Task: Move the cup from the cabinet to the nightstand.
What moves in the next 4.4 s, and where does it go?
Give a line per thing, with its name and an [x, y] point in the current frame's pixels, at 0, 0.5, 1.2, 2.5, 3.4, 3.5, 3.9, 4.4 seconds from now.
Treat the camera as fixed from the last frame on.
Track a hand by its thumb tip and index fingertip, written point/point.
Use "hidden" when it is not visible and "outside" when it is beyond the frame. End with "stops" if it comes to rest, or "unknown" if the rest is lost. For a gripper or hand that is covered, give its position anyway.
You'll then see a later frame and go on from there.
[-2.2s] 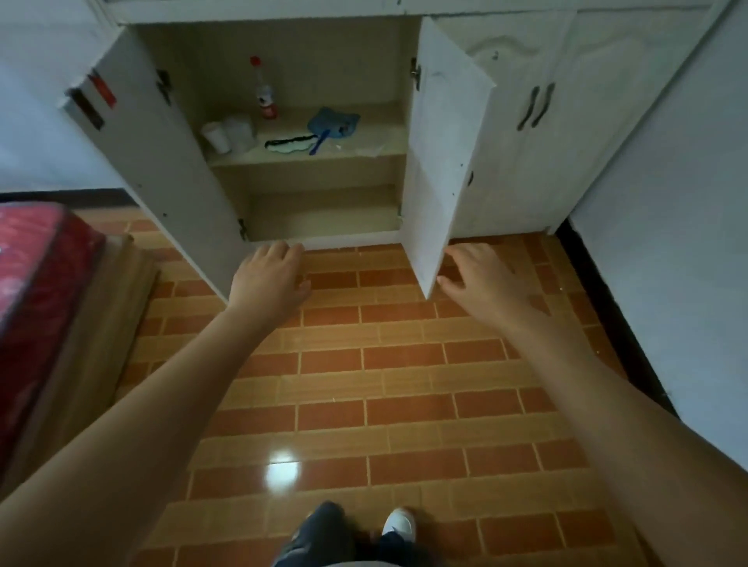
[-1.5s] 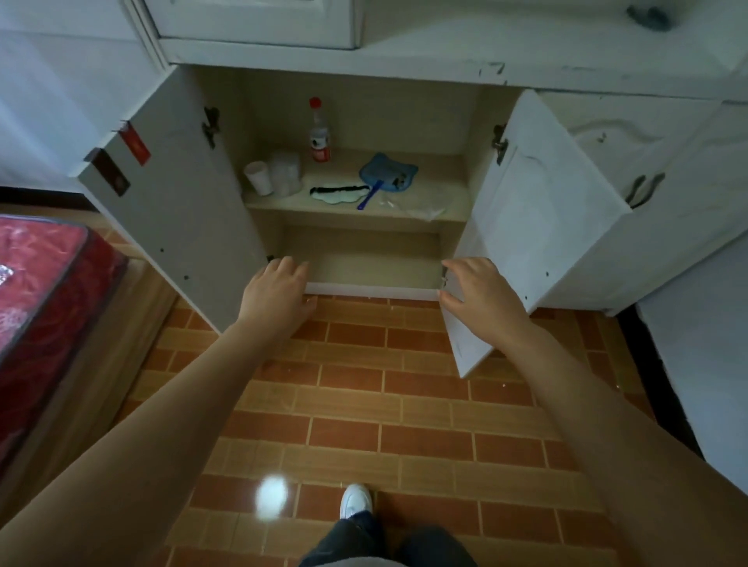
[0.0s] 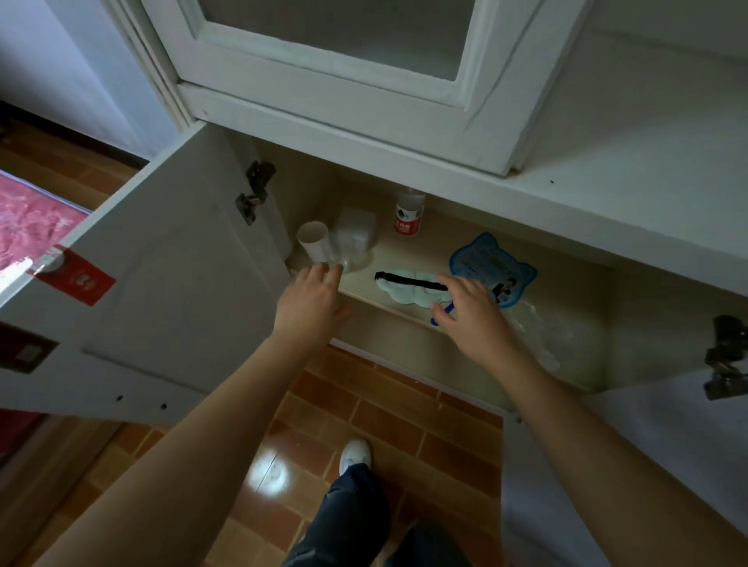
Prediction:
stack of white paper cups: [316, 242] [316, 242] [316, 242] [314, 243] [302, 346] [282, 380] outside outside
stack of clear plastic cups: [348, 249] [348, 249] [348, 249] [350, 249] [404, 341] [404, 371] [357, 550] outside
left hand: [349, 296]/[340, 257] [363, 309]/[355, 281] [329, 289]/[308, 270] [322, 253]/[303, 237] [316, 365]/[278, 337] [298, 404]/[253, 373] outside outside
right hand: [431, 300]/[438, 269] [413, 313]/[419, 289] [373, 287]/[383, 265] [343, 261]/[357, 243] [394, 367]/[418, 328] [396, 406]/[422, 358] outside/[384, 547] outside

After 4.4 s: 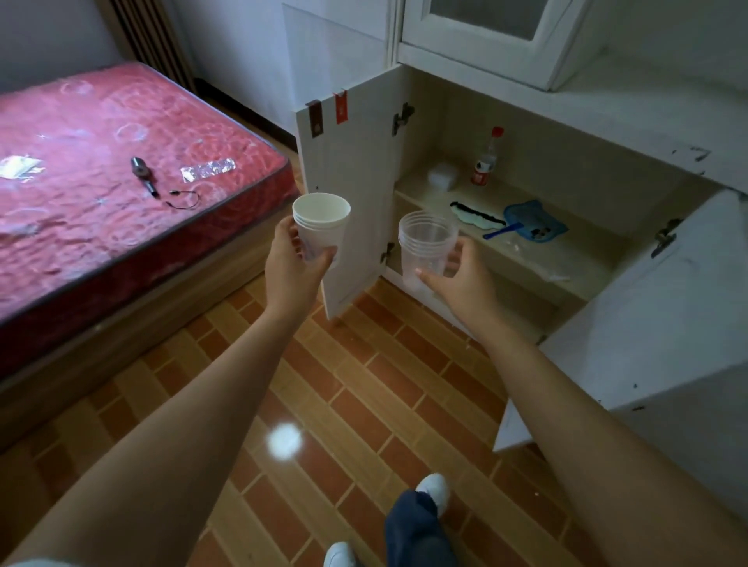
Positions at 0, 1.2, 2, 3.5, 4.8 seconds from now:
stack of white paper cups: [320, 224] outside outside outside outside
stack of clear plastic cups: [425, 250] outside outside outside outside
left hand: [335, 247]/[302, 216] outside unknown
right hand: [416, 267]/[442, 237] outside outside outside outside

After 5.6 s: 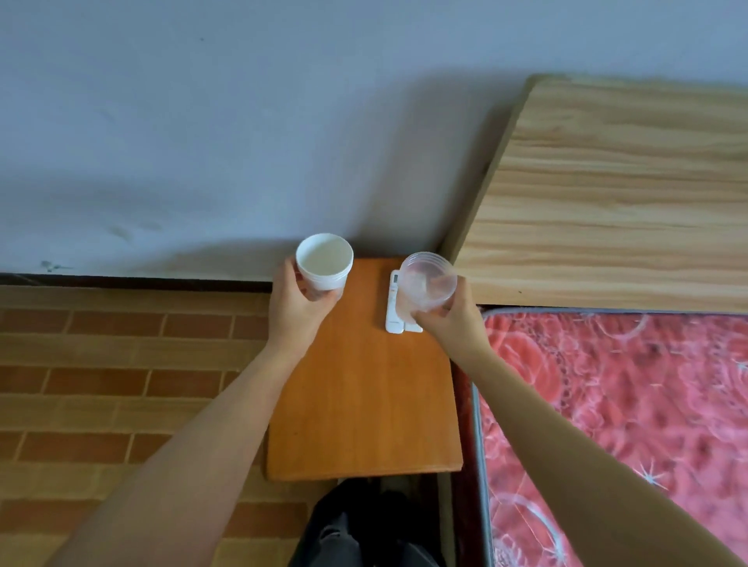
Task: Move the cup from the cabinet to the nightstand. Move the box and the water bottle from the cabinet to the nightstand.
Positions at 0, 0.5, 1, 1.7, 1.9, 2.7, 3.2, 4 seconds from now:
stack of white paper cups: [324, 264] [328, 275] [328, 278] [327, 282] [327, 282] [327, 282] [327, 282] hidden
stack of clear plastic cups: [424, 285] [373, 276] [368, 273] [363, 280] [363, 280] [363, 280] [363, 280] hidden
left hand: [343, 288]/[308, 260] [342, 289]/[318, 267] [341, 292]/[319, 270] [317, 301]/[295, 272] [292, 289]/[280, 261] outside unknown
right hand: [411, 311]/[438, 284] [365, 292]/[388, 269] [367, 287]/[384, 265] [377, 287]/[397, 258] [387, 273]/[399, 242] [222, 366]/[175, 290] outside unknown

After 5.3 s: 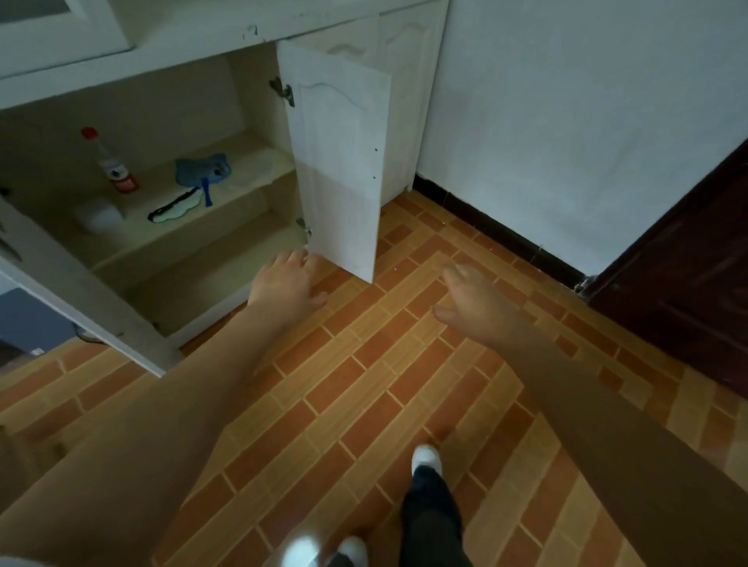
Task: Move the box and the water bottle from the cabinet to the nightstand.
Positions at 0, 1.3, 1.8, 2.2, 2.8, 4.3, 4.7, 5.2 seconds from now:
water bottle with red cap: [111, 164] [111, 164] [111, 164] [111, 164] [111, 164] [114, 163] [115, 163] [130, 160]
left hand: [328, 288]/[319, 249] [208, 145]/[185, 128] [162, 141]/[132, 129] [167, 159]/[133, 149] [141, 226]/[112, 223] [119, 211]/[82, 221] stops
right hand: [430, 302]/[432, 259] [267, 125]/[255, 107] [219, 116]/[203, 101] [214, 131]/[198, 117] [180, 199]/[169, 185] [124, 183]/[128, 170] [125, 182]/[128, 171] [140, 179]/[138, 165]

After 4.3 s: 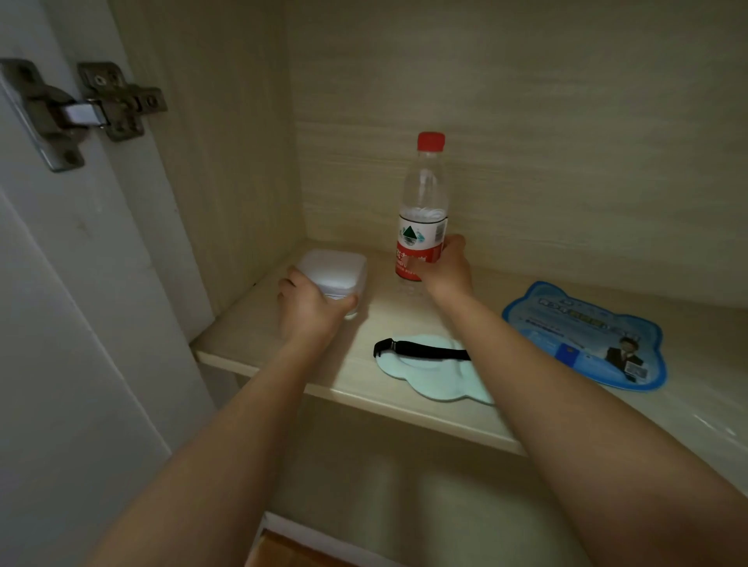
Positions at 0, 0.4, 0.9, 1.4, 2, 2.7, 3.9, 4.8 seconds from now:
small white plastic box: [331, 278] [330, 278] [318, 264] [263, 250] hidden hidden hidden hidden
water bottle with red cap: [422, 215] [425, 216] [450, 215] [541, 197] hidden hidden hidden hidden
left hand: [355, 294]/[297, 273] [356, 295]/[299, 273] [345, 288]/[285, 269] [327, 307]/[188, 244] unknown
right hand: [406, 256]/[437, 241] [410, 255]/[434, 242] [432, 263]/[456, 237] [509, 302]/[531, 247] unknown

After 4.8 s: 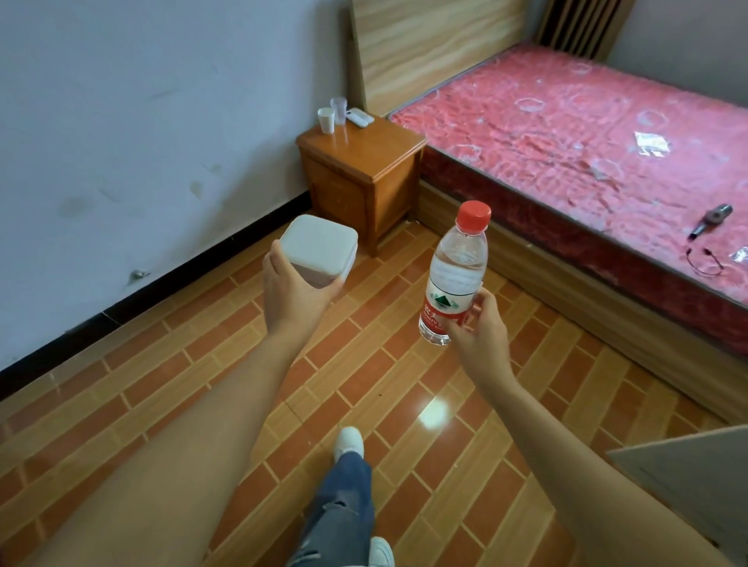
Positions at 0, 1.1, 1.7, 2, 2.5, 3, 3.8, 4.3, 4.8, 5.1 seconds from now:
small white plastic box: [318, 249] [352, 107] [378, 68] [374, 52] [368, 40] [360, 33] [347, 77] [342, 124] [341, 137] [340, 137]
water bottle with red cap: [453, 276] [437, 118] [452, 73] [440, 53] [422, 36] [402, 23] [372, 56] [361, 97] [352, 111] [353, 110]
left hand: [343, 271]/[276, 235] [367, 122]/[326, 98] [391, 81]/[359, 59] [386, 64]/[358, 45] [380, 48]/[354, 35] [375, 35]/[346, 34] [361, 80]/[335, 77] [354, 124]/[333, 126] [354, 138]/[332, 141] [353, 138]/[330, 141]
right hand: [437, 315]/[460, 285] [425, 141]/[443, 125] [444, 91]/[456, 78] [430, 69]/[442, 59] [417, 49]/[426, 41] [405, 35]/[406, 28] [378, 66]/[376, 59] [364, 108]/[363, 100] [357, 121]/[355, 111] [356, 120]/[355, 111]

